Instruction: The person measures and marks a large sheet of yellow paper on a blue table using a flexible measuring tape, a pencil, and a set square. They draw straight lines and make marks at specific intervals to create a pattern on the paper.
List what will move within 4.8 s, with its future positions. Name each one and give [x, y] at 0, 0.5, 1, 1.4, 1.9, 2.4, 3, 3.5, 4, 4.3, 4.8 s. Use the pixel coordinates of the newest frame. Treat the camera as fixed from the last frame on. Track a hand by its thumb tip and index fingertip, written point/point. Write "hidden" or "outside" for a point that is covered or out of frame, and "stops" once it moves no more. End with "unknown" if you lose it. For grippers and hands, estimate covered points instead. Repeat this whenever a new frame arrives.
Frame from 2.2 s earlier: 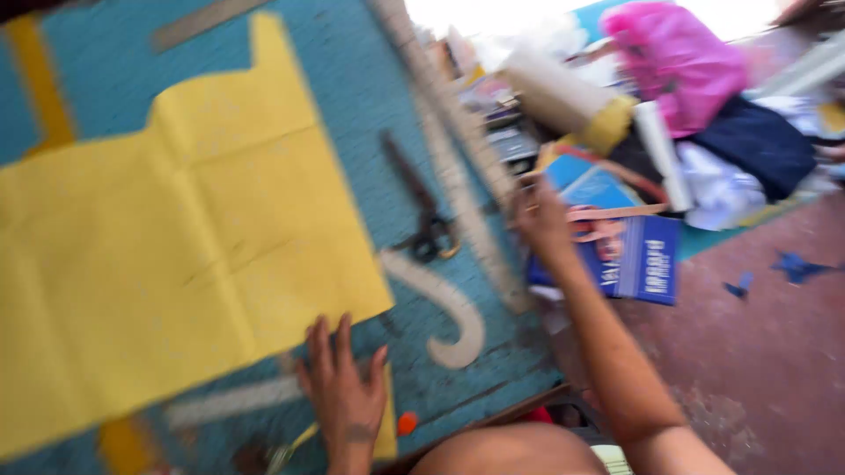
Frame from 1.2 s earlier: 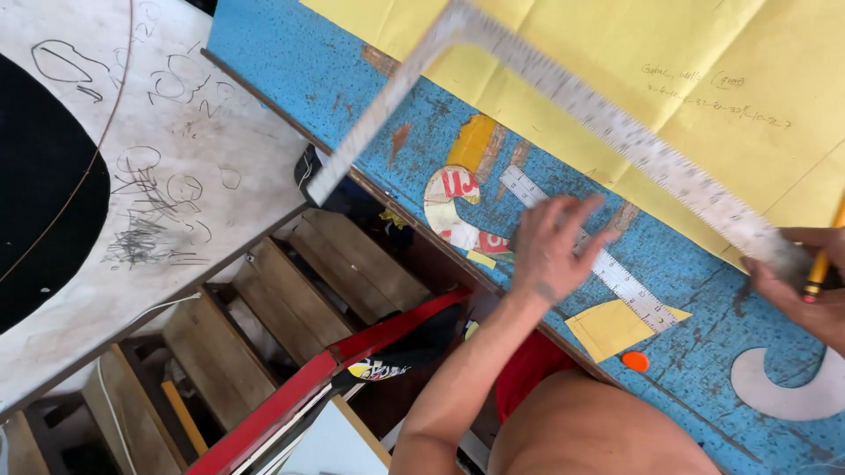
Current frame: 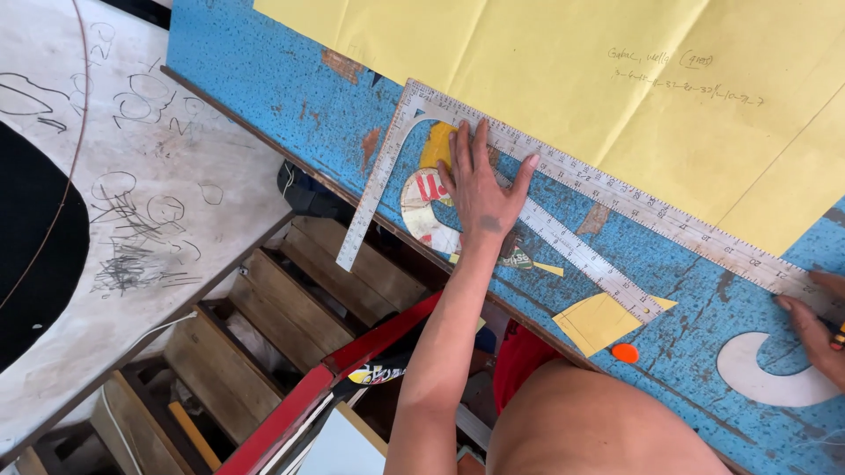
yellow pencil: [840, 335] outside outside outside outside outside [606, 176] [590, 148] [833, 296] [836, 275] [824, 269]
right hand: [797, 302]/[782, 289] [790, 301]/[812, 275] [784, 306]/[817, 280] [784, 303]/[816, 281] [784, 304]/[812, 284] [783, 302]/[810, 281] [608, 193]/[595, 165] [589, 167]/[574, 141] [769, 303]/[790, 275] [767, 297]/[789, 273] [759, 286]/[779, 271]

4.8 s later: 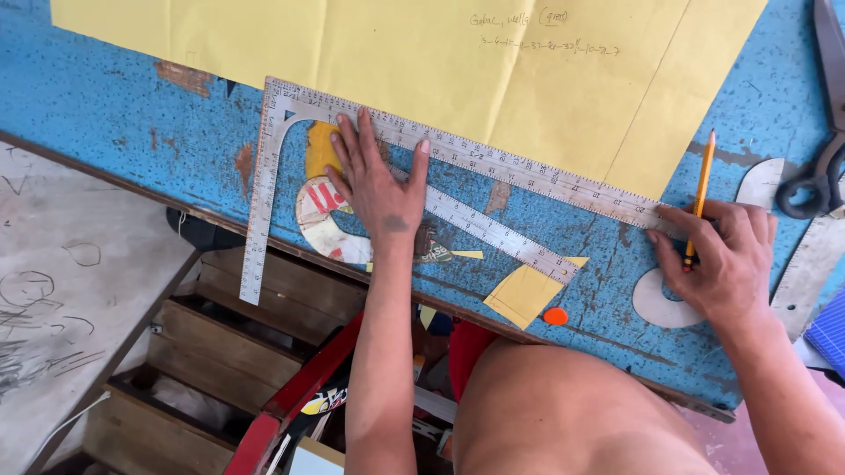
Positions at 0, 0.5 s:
yellow pencil: [700, 198] [582, 188]
right hand: [653, 225]/[665, 208] [590, 212]/[586, 167]

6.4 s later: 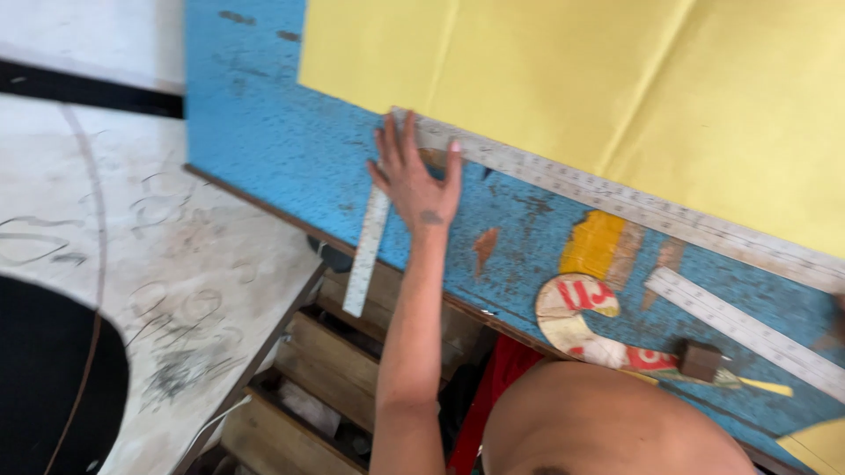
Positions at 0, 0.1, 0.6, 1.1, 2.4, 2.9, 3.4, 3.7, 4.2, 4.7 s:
metal L-shaped set square: [568, 182] [564, 183] [567, 182] [566, 183] [558, 176] [569, 188] [549, 181] [502, 163] [561, 183] [576, 185]
yellow pencil: hidden hidden outside outside outside [716, 199] [546, 159] [468, 136] [653, 199] outside
left hand: [459, 143]/[411, 112] [454, 144]/[406, 111] [453, 144]/[409, 114] [452, 145]/[409, 116] [454, 141]/[411, 112] [454, 151]/[404, 122] [455, 150]/[407, 118] [458, 148]/[407, 118] [456, 150]/[409, 114] [428, 158]/[379, 134]
right hand: [828, 267]/[813, 258] [826, 294]/[810, 283] [834, 294]/outside [833, 294]/outside [835, 291]/outside [782, 261]/[809, 229] [586, 182]/[563, 162] [505, 146]/[482, 139] [735, 238]/[675, 206] outside

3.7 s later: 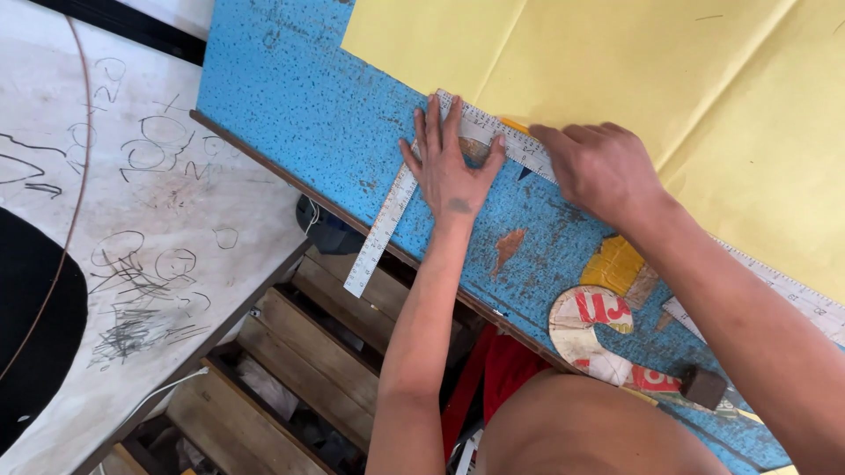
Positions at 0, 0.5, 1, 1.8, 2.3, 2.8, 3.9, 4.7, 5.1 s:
metal L-shaped set square: [544, 162] [600, 191] [616, 196] [476, 138] [830, 259] outside [721, 186] [642, 198] [631, 196]
yellow pencil: [522, 127] [689, 222] outside [774, 310] outside outside outside outside outside
left hand: [503, 139]/[458, 98] [505, 139]/[459, 95] [476, 143]/[430, 108] [427, 202]/[432, 170] outside outside outside [833, 286]/outside [820, 278]/outside
right hand: [558, 143]/[535, 133] [763, 269]/[709, 231] outside [745, 333]/[764, 343] outside outside outside outside outside

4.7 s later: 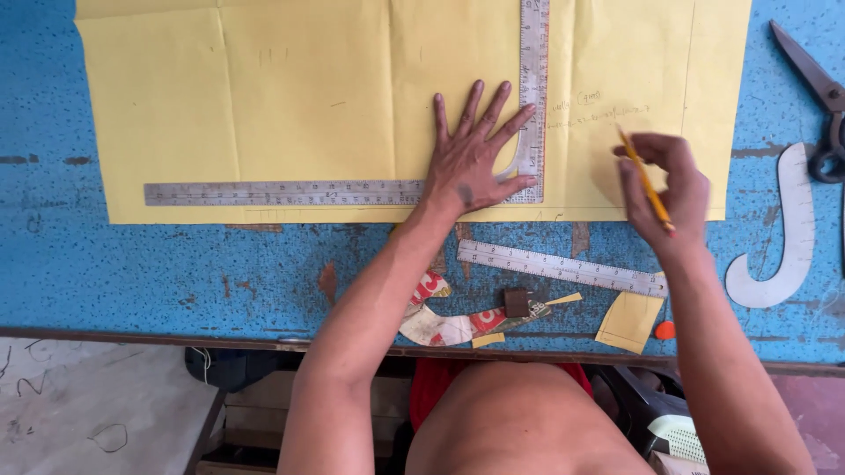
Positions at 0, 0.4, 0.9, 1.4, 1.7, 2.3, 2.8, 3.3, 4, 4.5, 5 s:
yellow pencil: [646, 181] [573, 94] [571, 89] [572, 91] [571, 92] [555, 59] [627, 281] [622, 258] [591, 177] [590, 85] [590, 70]
right hand: [624, 158]/[633, 143] [559, 82]/[556, 61] [555, 78]/[551, 53] [558, 78]/[548, 57] [558, 79]/[548, 58] [552, 65]/[543, 51] [610, 261]/[602, 241] [606, 240]/[604, 218] [572, 165]/[568, 138] [562, 67]/[555, 63] [565, 52]/[557, 47]

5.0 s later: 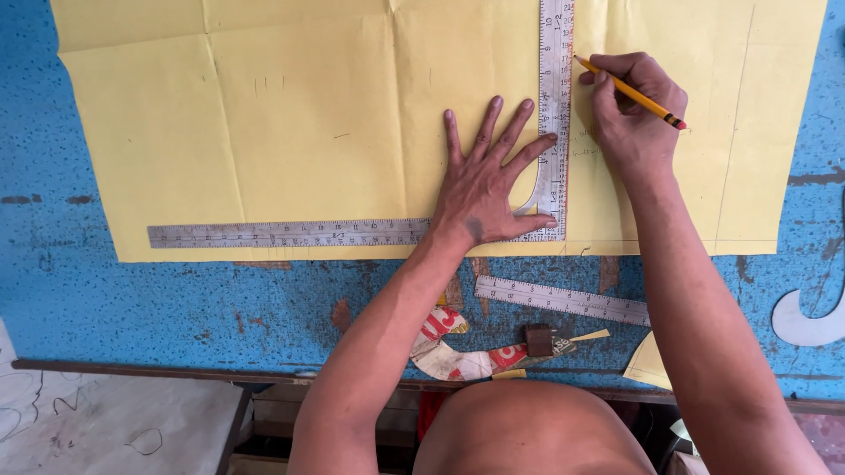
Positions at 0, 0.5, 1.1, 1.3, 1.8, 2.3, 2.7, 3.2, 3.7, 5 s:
metal L-shaped set square: [403, 232] [403, 231] [403, 231] [401, 232] [400, 233] [389, 234] [492, 234] [521, 233] stops
yellow pencil: [630, 92] [628, 92] [626, 91] [614, 97] [635, 82] [708, 186] [773, 232] [823, 235] [812, 168] [795, 143]
left hand: [552, 225]/[554, 133] [553, 225]/[555, 134] [552, 225]/[554, 134] [553, 224]/[554, 134] [550, 226]/[553, 135] [541, 227]/[543, 135] [663, 222]/[672, 123] [693, 226]/[719, 131] stops
right hand: [600, 72]/[590, 65] [599, 73]/[588, 65] [598, 72]/[587, 64] [599, 73]/[589, 64] [600, 66]/[585, 60] [693, 160]/[682, 139] [755, 210]/[743, 181] [812, 212]/[794, 180] [796, 146]/[786, 130] [776, 127]/[757, 106]

